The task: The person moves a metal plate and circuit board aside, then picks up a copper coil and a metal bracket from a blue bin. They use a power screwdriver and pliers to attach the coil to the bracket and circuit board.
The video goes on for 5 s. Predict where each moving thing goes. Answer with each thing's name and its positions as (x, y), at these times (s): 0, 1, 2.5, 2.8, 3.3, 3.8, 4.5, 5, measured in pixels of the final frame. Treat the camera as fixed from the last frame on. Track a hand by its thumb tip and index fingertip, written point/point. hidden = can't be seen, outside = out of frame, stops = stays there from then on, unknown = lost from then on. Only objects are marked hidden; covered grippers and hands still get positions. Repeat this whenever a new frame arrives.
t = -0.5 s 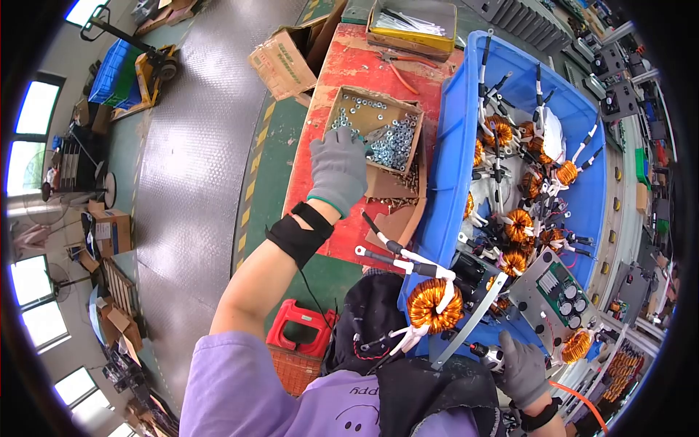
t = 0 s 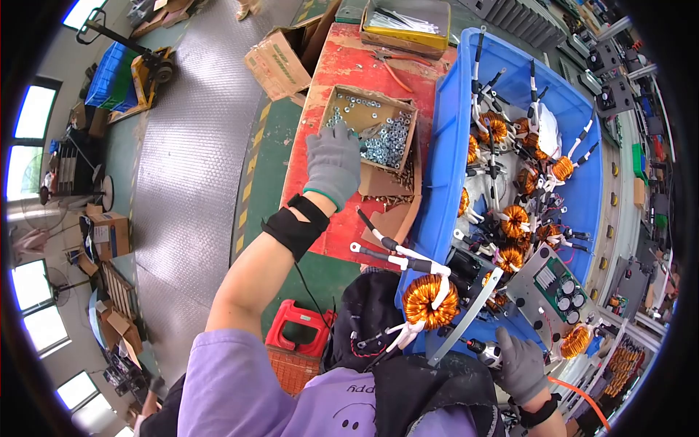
green-handled pliers: (364, 135) (331, 162) (406, 358) (404, 356) (405, 355) (403, 354) (398, 356) (397, 361)
left hand: (347, 162)/(345, 148) (310, 205)/(318, 182) (369, 395)/(372, 370) (370, 391)/(375, 365) (371, 389)/(376, 368) (367, 389)/(372, 369) (368, 388)/(378, 374) (366, 396)/(376, 378)
right hand: (485, 366)/(500, 330) (484, 365)/(498, 326) (492, 366)/(498, 329) (492, 362)/(501, 328) (489, 356)/(501, 323) (495, 353)/(501, 321) (503, 349)/(501, 322) (504, 352)/(506, 325)

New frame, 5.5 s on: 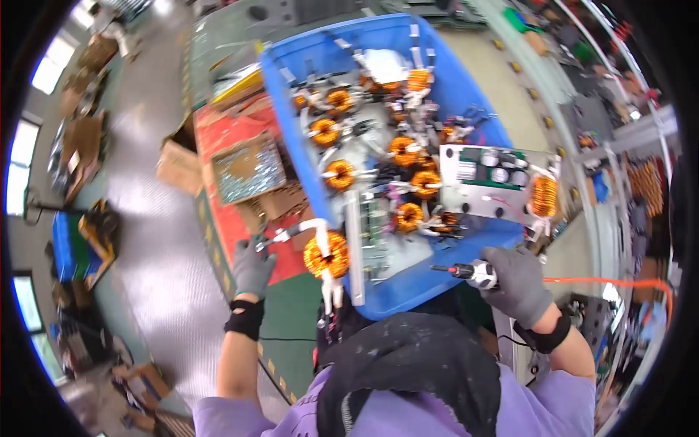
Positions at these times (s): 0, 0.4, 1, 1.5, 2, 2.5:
power screwdriver with orange hose: (484, 275) (580, 204) (555, 178) (539, 210) (475, 171) hidden
metal bracket with circuit board and copper coil: (356, 245) (356, 245) (375, 233) (347, 218) (344, 208) (294, 207)
metal plate with capacitor board and copper coil: (494, 184) (494, 184) (500, 175) (435, 199) (400, 200) (622, 190)
left hand: (273, 258)/(259, 244) (321, 260)/(316, 240) (359, 243)/(344, 235) (331, 224)/(318, 216) (324, 222)/(302, 209) (170, 308)/(131, 235)
right hand: (488, 284)/(487, 253) (568, 214)/(570, 191) (558, 201)/(553, 159) (539, 238)/(532, 192) (451, 242)/(427, 226) unknown

